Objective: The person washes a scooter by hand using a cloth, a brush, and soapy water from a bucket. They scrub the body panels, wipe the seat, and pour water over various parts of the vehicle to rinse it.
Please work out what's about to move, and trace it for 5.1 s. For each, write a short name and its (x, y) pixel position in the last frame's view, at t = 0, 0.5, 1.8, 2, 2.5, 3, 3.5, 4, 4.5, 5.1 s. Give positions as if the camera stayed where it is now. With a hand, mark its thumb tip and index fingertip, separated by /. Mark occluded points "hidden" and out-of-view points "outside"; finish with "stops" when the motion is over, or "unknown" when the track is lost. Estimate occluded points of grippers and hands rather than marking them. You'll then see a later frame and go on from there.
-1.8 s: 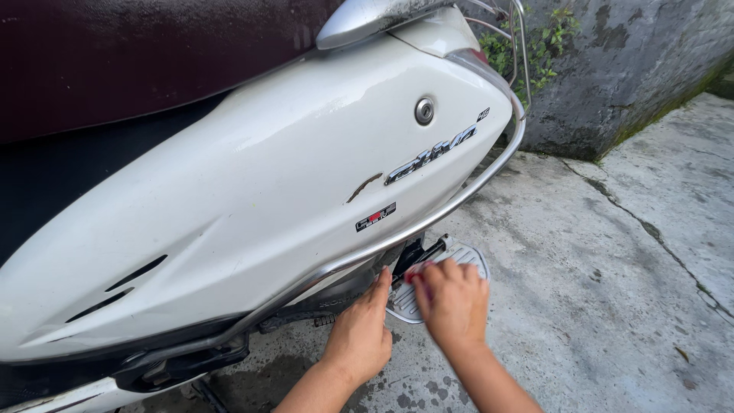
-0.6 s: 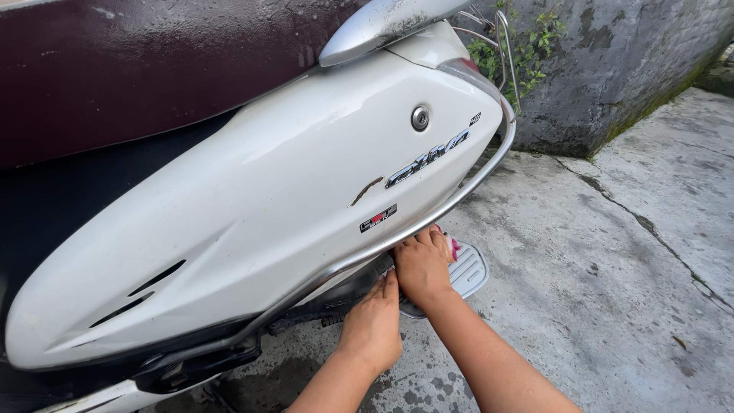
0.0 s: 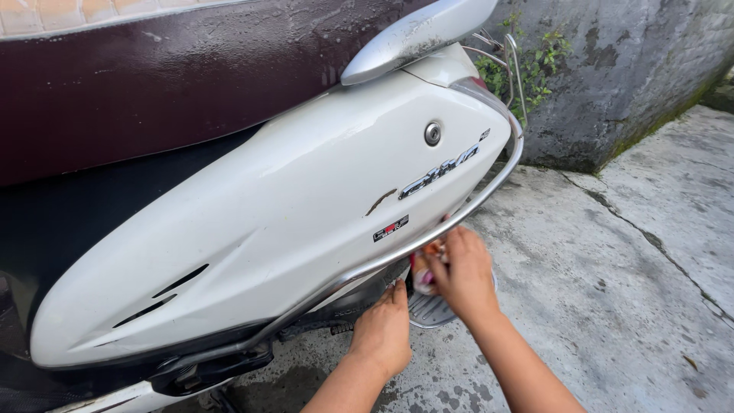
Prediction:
red and pink patterned cloth: (425, 271) (417, 281) (415, 282) (462, 226) (364, 293) (378, 297) (332, 306) (342, 308) (340, 309) (342, 317)
left hand: (390, 333)/(394, 278) (397, 332)/(395, 278) (394, 350)/(387, 291) (371, 350)/(371, 289) (290, 325)/(282, 319) (318, 312)/(330, 289) (315, 318)/(327, 288) (303, 322)/(332, 292) (304, 334)/(326, 292) (312, 342)/(326, 296)
right hand: (438, 260)/(450, 232) (427, 283)/(421, 250) (438, 290)/(432, 272) (427, 261)/(447, 228) (354, 299)/(387, 274) (344, 301)/(380, 282) (317, 317)/(339, 298) (305, 319)/(319, 300) (357, 301)/(362, 289) (357, 304)/(359, 291)

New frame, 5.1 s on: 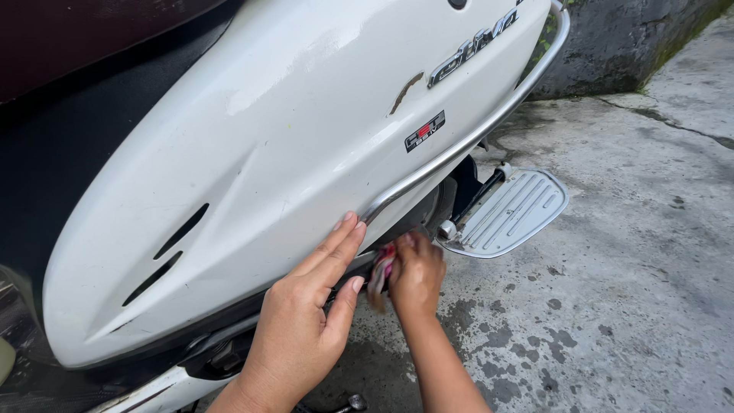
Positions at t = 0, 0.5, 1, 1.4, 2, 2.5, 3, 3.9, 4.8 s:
red and pink patterned cloth: (382, 271) (374, 278) (370, 268) (367, 259) (433, 220) (409, 292) (420, 229) (430, 202) (357, 95)
left hand: (355, 283)/(362, 222) (348, 282)/(360, 223) (352, 279)/(360, 222) (335, 273)/(363, 224) (344, 272)/(365, 225) (339, 264)/(361, 214) (336, 266)/(359, 219) (320, 273)/(323, 218) (249, 240)/(222, 162)
right hand: (397, 254)/(396, 239) (391, 250)/(393, 238) (365, 267)/(368, 253) (346, 284)/(354, 263) (422, 226)/(426, 223) (423, 276)/(405, 274) (376, 257)/(389, 248) (380, 219)/(409, 194) (332, 152)/(365, 57)

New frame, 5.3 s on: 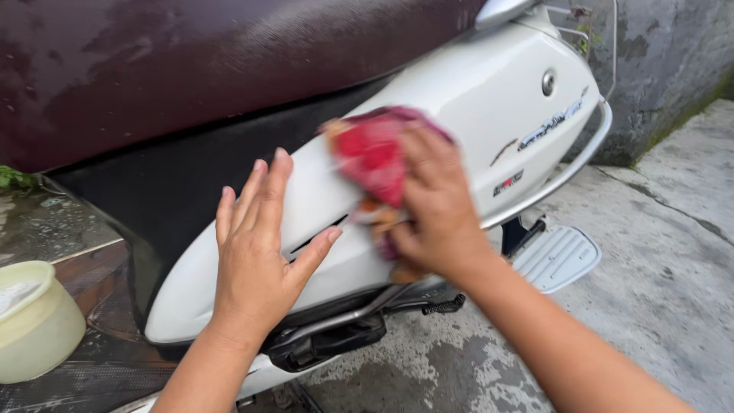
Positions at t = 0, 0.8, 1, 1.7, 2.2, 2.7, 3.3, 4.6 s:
red and pink patterned cloth: (376, 170) (310, 141) (257, 184) (410, 214) (293, 185) (455, 129) (179, 213) (64, 354)
pale yellow plastic mug: (32, 321) (32, 321) (32, 321) (32, 321) (32, 321) (32, 321) (32, 321) outside
left hand: (334, 233)/(283, 158) (90, 170)/(164, 109) (93, 148)/(132, 109) (223, 196)/(180, 147) (231, 184)/(181, 140) (135, 247)/(89, 208) (84, 305)/(37, 267) outside
right hand: (392, 213)/(380, 168) (274, 192)/(298, 145) (184, 272)/(194, 218) (413, 251)/(409, 210) (309, 230)/(282, 189) (454, 134)/(446, 90) (156, 253)/(131, 220) outside/(2, 318)

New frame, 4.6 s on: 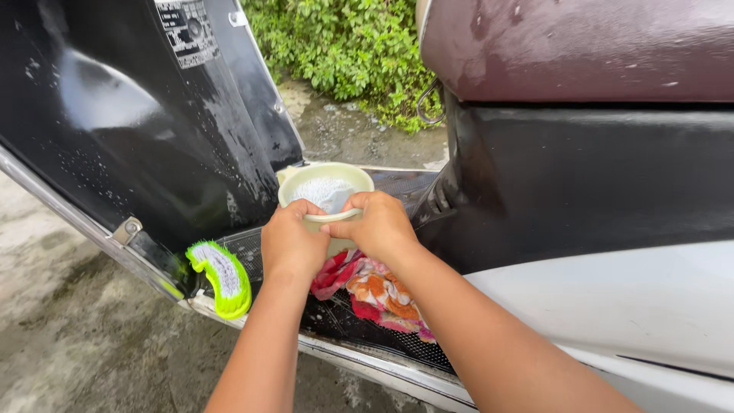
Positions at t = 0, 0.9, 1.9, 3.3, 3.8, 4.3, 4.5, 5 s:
pale yellow plastic mug: (326, 204) (615, 259) hidden hidden hidden hidden hidden hidden
left hand: (326, 230)/(320, 214) outside/(446, 300) unknown

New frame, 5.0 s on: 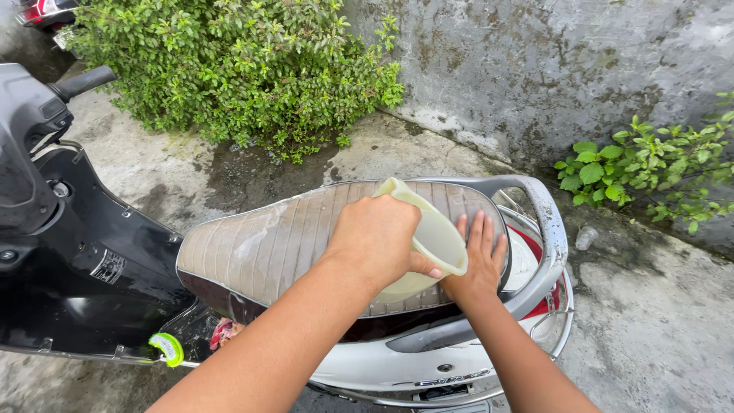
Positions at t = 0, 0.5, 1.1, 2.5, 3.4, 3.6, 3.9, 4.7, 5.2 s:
pale yellow plastic mug: (419, 243) (403, 240) (370, 245) (207, 274) (172, 223) (184, 217) (220, 212) (319, 213) (391, 221)
left hand: (436, 285)/(400, 239) (420, 280)/(382, 236) (389, 281)/(346, 242) (226, 291)/(194, 258) (192, 243)/(155, 226) (203, 238)/(169, 219) (235, 234)/(207, 208) (332, 237)/(310, 197) (398, 244)/(386, 202)
right hand: (434, 261)/(461, 217) (389, 278)/(388, 244) (373, 255)/(379, 210) (295, 269)/(306, 223) (238, 236)/(243, 199) (237, 207)/(213, 212) (262, 238)/(263, 203) (371, 206)/(401, 179) (372, 240)/(374, 207)

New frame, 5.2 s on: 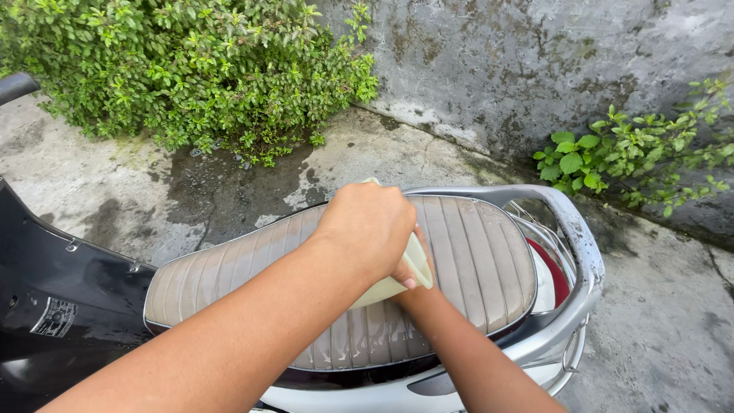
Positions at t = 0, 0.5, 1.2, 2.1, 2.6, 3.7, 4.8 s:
pale yellow plastic mug: (392, 264) (452, 255) (515, 253) (503, 250) (395, 261) (242, 243) (63, 265)
left hand: (403, 293)/(384, 240) (456, 288)/(441, 227) (513, 284)/(507, 236) (500, 287)/(491, 229) (399, 297)/(391, 247) (253, 289)/(235, 246) (134, 263)/(139, 253)
right hand: (362, 271)/(362, 231) (436, 250)/(458, 210) (448, 264)/(476, 233) (461, 246)/(487, 218) (352, 288)/(357, 259) (329, 248)/(364, 205) (181, 300)/(182, 262)

